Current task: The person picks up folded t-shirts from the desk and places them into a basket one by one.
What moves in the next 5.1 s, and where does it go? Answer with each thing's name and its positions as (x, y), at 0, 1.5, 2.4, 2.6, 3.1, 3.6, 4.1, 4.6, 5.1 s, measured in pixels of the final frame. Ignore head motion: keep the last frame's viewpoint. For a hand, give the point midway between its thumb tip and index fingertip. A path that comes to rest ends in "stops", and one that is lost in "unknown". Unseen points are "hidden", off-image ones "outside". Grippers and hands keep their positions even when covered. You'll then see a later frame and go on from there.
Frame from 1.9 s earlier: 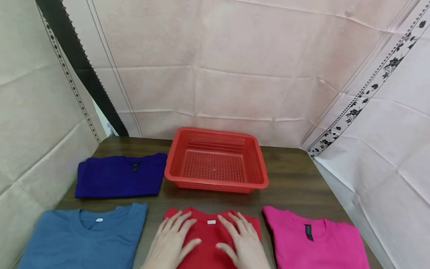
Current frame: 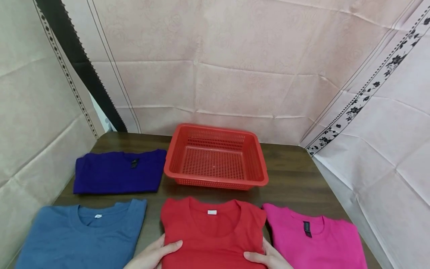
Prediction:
red folded t-shirt: (212, 236) (218, 158) (215, 164) stops
left hand: (178, 234) (195, 145) (198, 152) (201, 172) (207, 160) (234, 193) (250, 224) (271, 233) (278, 228)
right hand: (247, 238) (245, 153) (235, 156) (230, 175) (233, 163) (262, 193) (326, 225) (357, 251) (340, 250)

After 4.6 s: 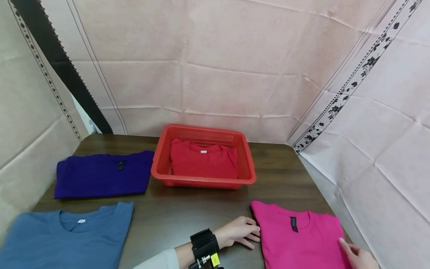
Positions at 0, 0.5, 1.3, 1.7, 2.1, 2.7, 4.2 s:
pink folded t-shirt: (300, 241) (298, 239) (295, 238) (303, 233) (297, 221) (254, 187) (204, 162)
left hand: (258, 230) (266, 225) (266, 222) (272, 212) (265, 195) (225, 170) (181, 152)
right hand: (340, 243) (325, 243) (326, 242) (334, 238) (331, 223) (284, 185) (228, 156)

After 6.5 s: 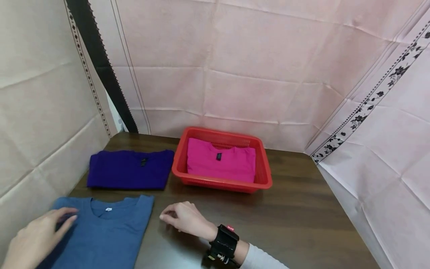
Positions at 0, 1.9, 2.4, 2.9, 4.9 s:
steel blue folded t-shirt: (97, 235) (100, 220) (101, 226) (99, 220) (183, 173)
right hand: (159, 218) (133, 224) (136, 225) (139, 214) (211, 168)

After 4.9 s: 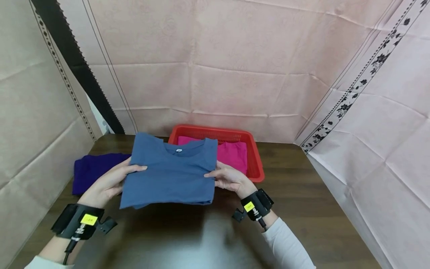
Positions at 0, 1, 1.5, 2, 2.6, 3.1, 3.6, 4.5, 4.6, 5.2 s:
steel blue folded t-shirt: (172, 173) (206, 156) (212, 154) (212, 158) stops
dark purple folded t-shirt: (97, 170) (97, 170) (97, 170) (97, 170) (97, 170) (97, 170) (97, 170) (112, 173) (113, 172) (115, 177)
left hand: (141, 160) (179, 144) (189, 143) (186, 148) (197, 168) (196, 167) (168, 155) (118, 176) (118, 176) (118, 181)
right hand: (202, 166) (232, 152) (235, 149) (235, 153) (224, 170) (223, 170) (181, 163) (137, 189) (137, 189) (137, 198)

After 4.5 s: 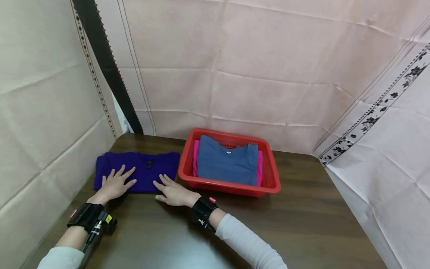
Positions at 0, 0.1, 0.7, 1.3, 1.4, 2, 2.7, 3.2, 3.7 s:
dark purple folded t-shirt: (136, 173) (137, 172) (136, 177) (134, 190) (134, 192) (134, 204) (134, 217) (133, 230) (134, 232)
left hand: (135, 175) (135, 175) (135, 180) (133, 192) (132, 194) (133, 206) (134, 221) (134, 232) (125, 230)
right hand: (153, 190) (153, 190) (152, 198) (151, 216) (151, 219) (152, 237) (153, 257) outside (162, 268)

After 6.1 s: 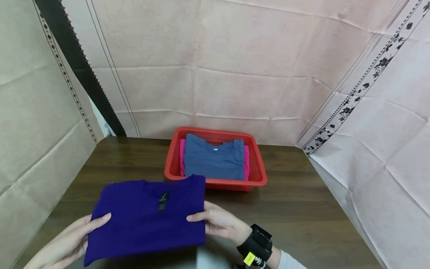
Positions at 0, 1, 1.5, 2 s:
dark purple folded t-shirt: (149, 218) (211, 153) (216, 160) (216, 161)
left hand: (109, 219) (183, 145) (192, 153) unknown
right hand: (183, 210) (234, 155) (236, 162) unknown

